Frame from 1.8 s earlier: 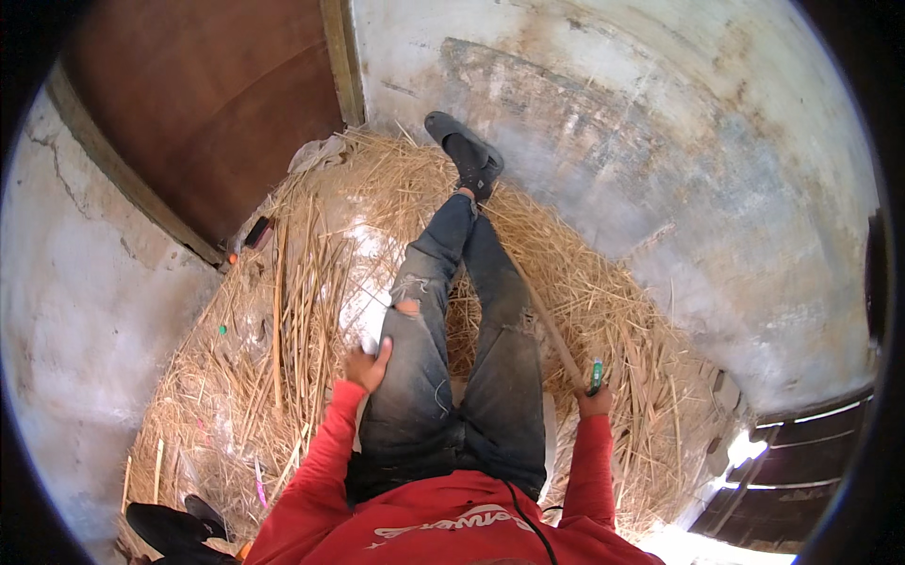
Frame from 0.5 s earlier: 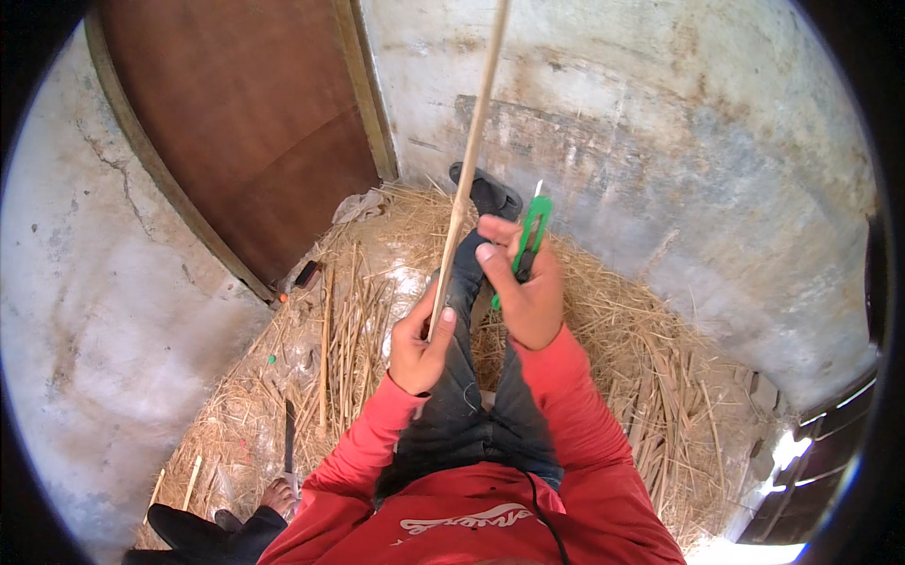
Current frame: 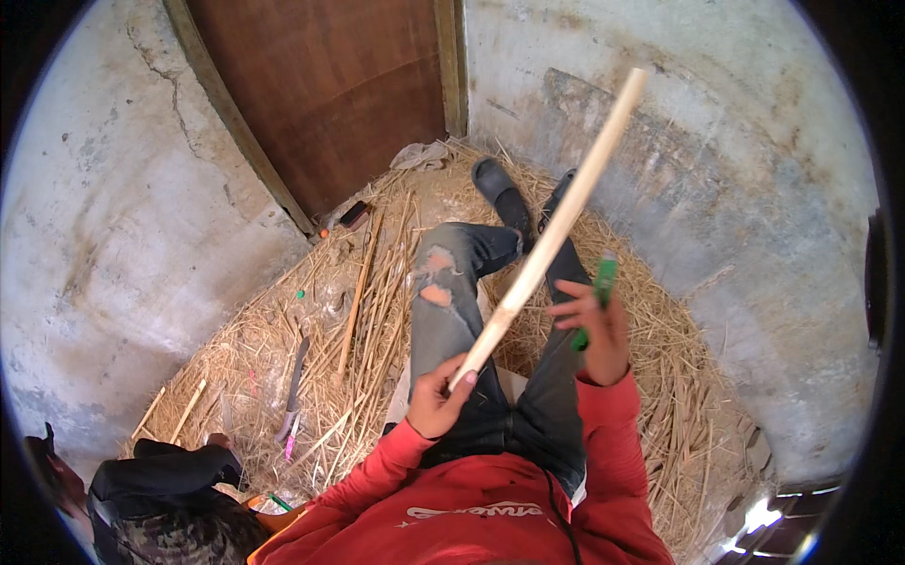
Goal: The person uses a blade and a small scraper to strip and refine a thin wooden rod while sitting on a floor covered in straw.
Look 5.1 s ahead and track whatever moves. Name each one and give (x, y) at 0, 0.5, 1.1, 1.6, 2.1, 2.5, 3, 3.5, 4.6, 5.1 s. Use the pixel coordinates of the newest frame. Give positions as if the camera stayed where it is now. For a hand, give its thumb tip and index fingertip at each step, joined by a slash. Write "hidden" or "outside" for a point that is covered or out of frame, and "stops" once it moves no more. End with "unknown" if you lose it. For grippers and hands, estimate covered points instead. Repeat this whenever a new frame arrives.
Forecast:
pale bamboo stick: (554, 233) (496, 176) (569, 208) (609, 168) (591, 190) (570, 199) (568, 180) (547, 162) (581, 131) (551, 138)
green utility knife: (598, 299) (602, 406) (602, 406) (602, 406) hidden hidden hidden hidden hidden hidden
machete: (294, 388) (294, 388) (298, 371) (295, 383) (301, 376) (304, 379) (287, 348) (408, 93) (572, 75) (594, 39)
left hand: (473, 376)/(473, 355) (439, 338)/(437, 315) (328, 380)/(307, 371) (307, 408)/(284, 402) (305, 406)/(291, 407) (309, 414)/(298, 410) (307, 381)/(302, 382) (410, 195)/(421, 186) (569, 140)/(576, 144) (553, 137)/(546, 124)
right hand: (596, 299)/(588, 295) (620, 356)/(630, 346) (597, 160)/(604, 152) (563, 197)/(563, 195) (545, 220)/(544, 220) (542, 224)/(541, 221) (546, 211)/(546, 211) (534, 175)/(542, 180) (578, 183)/(591, 149) (597, 159)/(598, 130)

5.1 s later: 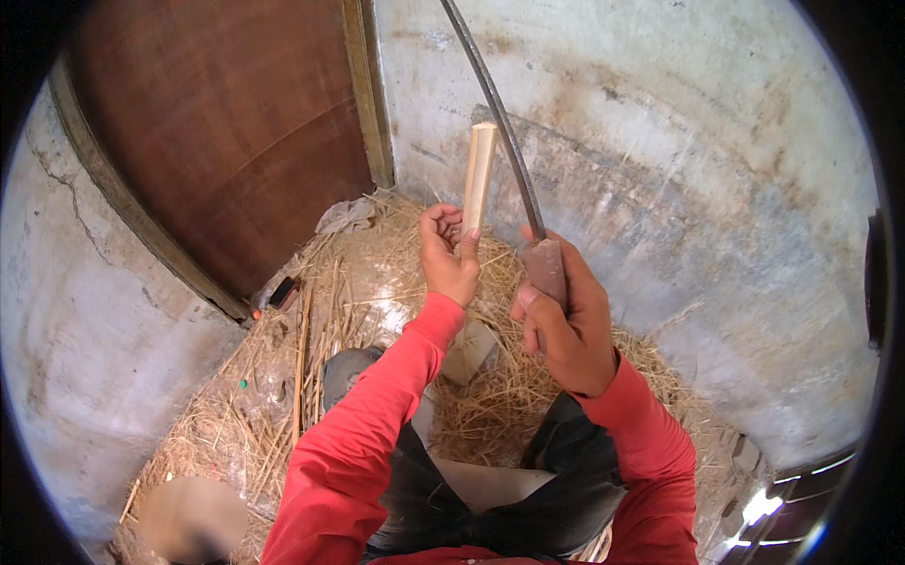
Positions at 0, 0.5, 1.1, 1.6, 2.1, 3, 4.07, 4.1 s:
pale bamboo stick: (471, 229) (474, 224) (478, 224) (478, 228) (474, 226) (474, 224) (464, 250) (468, 250)
machete: (515, 158) (516, 171) (511, 200) (517, 204) (536, 188) (512, 192) (516, 203) (521, 203)
left hand: (473, 227)/(464, 211) (478, 231)/(470, 211) (483, 238)/(478, 218) (481, 237)/(476, 217) (477, 230)/(471, 213) (478, 232)/(471, 213) (467, 279)/(466, 273) (470, 278)/(470, 271)
right hand: (529, 296)/(530, 238) (533, 312)/(557, 234) (481, 327)/(513, 249) (498, 325)/(522, 251) (522, 323)/(548, 235) (506, 324)/(524, 247) (522, 325)/(538, 267) (530, 329)/(546, 266)

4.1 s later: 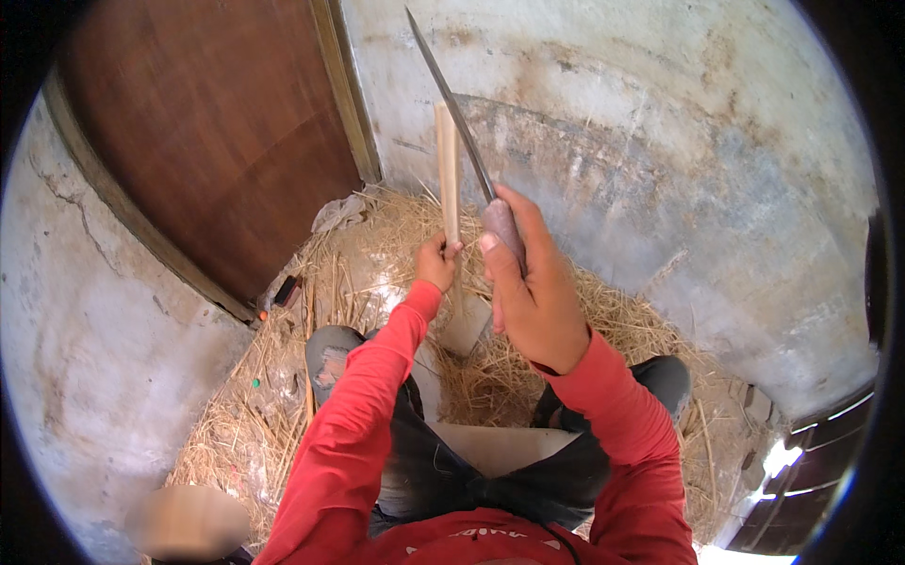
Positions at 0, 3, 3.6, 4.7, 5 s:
pale bamboo stick: (451, 219) (504, 141) (524, 115) (492, 187) (513, 173)
machete: (471, 148) (609, 148) (708, 47) (503, 255) (535, 206)
left hand: (456, 243)/(455, 238) (373, 231)/(364, 222) (371, 233)/(362, 225) (379, 229)/(375, 221) (363, 227)/(363, 228)
right hand: (493, 245)/(500, 197) (585, 257)/(592, 227) (727, 105)/(713, 114) (538, 307)/(540, 290) (565, 254)/(575, 258)

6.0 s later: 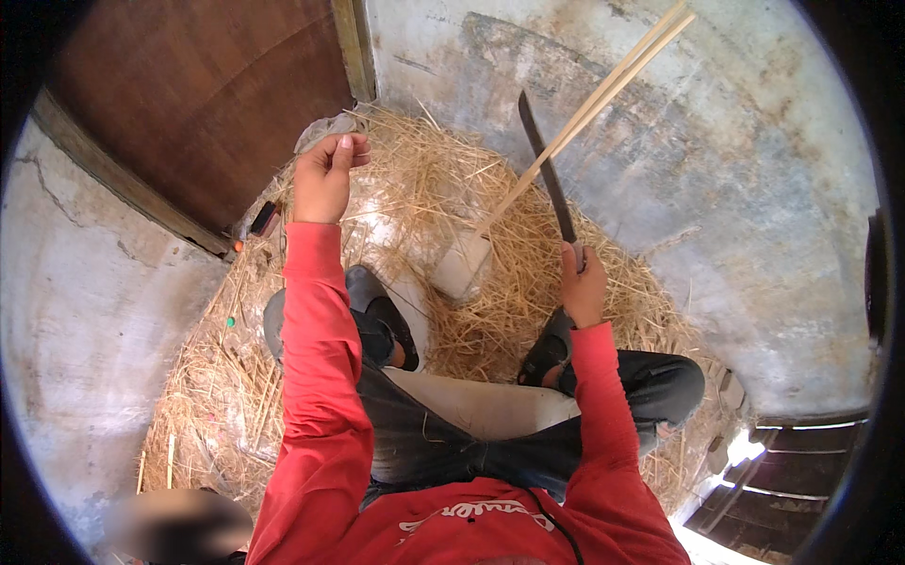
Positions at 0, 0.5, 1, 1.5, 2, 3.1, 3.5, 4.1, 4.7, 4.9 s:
pale bamboo stick: (575, 124) (532, 117) (474, 138) (483, 141) (444, 155) (426, 156) (429, 155) (394, 165) stops
split bamboo strip: hidden hidden hidden hidden (465, 157) (443, 151) (462, 159) (442, 205) stops
machete: (552, 181) (518, 187) (488, 223) (482, 247) (460, 261) (459, 275) (456, 279) (459, 282) (472, 284) (499, 261)
left hand: (350, 137)/(363, 141) (379, 145)/(380, 143) (383, 146)/(385, 148) (401, 152)/(394, 146) (442, 134)/(442, 126) (419, 126)/(433, 130) (425, 124)/(436, 134) (372, 120)/(389, 133) (362, 129)/(380, 139) (368, 127)/(387, 139)
right hand: (567, 247)/(572, 258) (540, 250)/(557, 244) (515, 276)/(531, 276) (497, 303)/(512, 300) (459, 324)/(468, 326) (465, 325)/(477, 326) (459, 333)/(463, 339) (461, 332)/(463, 343) (482, 325)/(494, 325) (507, 308)/(520, 305)

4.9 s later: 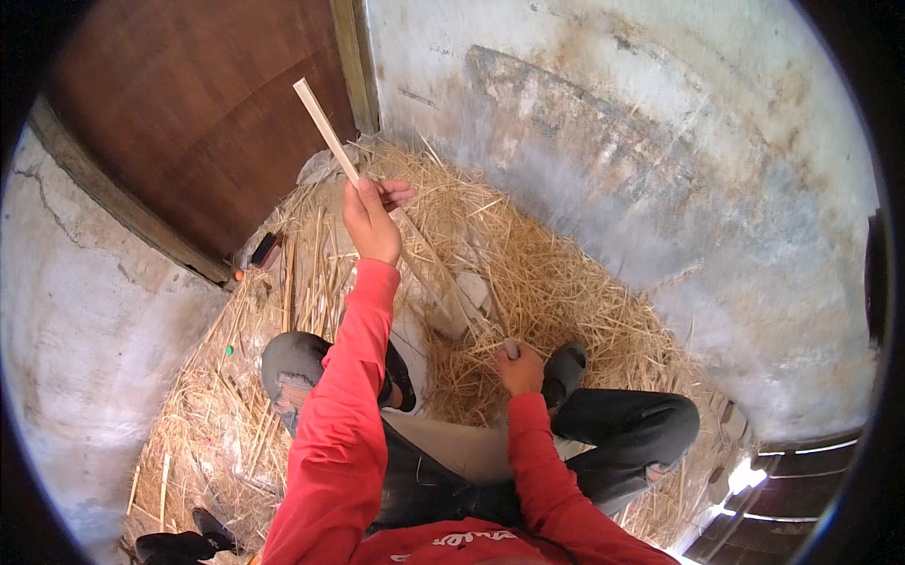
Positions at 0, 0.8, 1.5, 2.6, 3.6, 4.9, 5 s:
pale bamboo stick: (379, 219) (393, 189) (378, 188) (369, 198) (404, 207) (421, 202) (429, 200)
split bamboo strip: (436, 257) (444, 260) (324, 234) hidden hidden hidden hidden
machete: (496, 304) (517, 308) (517, 308) (517, 308) (535, 291) (639, 267) (476, 345)
left hand: (360, 177)/(379, 189) (391, 174)/(406, 190) (373, 180)/(391, 193) (361, 174)/(379, 189) (397, 170)/(412, 186) (409, 195)/(436, 206) (414, 203)/(436, 215)
right hand: (503, 353)/(516, 349) (469, 314)/(478, 303) (439, 271)/(432, 260) (535, 330)/(550, 326) (522, 347)/(523, 351) (556, 390)/(524, 398) (478, 385)/(475, 406)

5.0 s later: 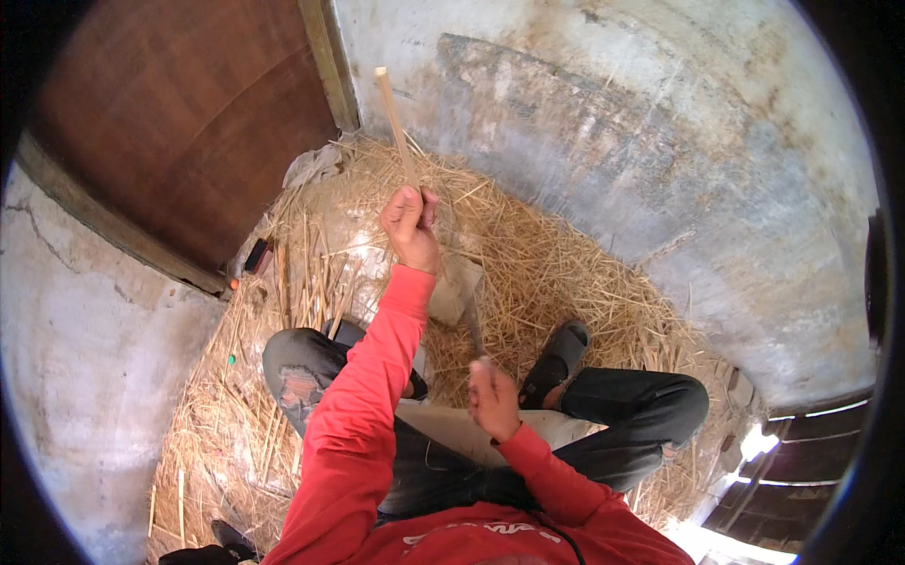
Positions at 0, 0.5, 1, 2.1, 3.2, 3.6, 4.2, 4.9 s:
pale bamboo stick: (413, 186) (408, 188) (389, 194) (381, 202) (390, 196) (410, 195) (403, 196) (419, 197)
machete: (474, 328) (636, 258) (645, 223) (501, 256) (491, 340) (572, 273) (562, 277) (505, 307)
left hand: (398, 191)/(421, 201) (398, 186)/(424, 201) (372, 192)/(406, 205) (365, 198)/(395, 207) (384, 200)/(410, 210) (407, 198)/(432, 208) (398, 200)/(417, 223) (419, 205)/(435, 219)
right hand: (478, 367)/(476, 388) (557, 358)/(517, 370) (592, 346)/(547, 357) (511, 322)/(493, 350) (489, 363)/(477, 384) (523, 355)/(497, 367) (511, 359)/(496, 368) (484, 366)/(478, 384)

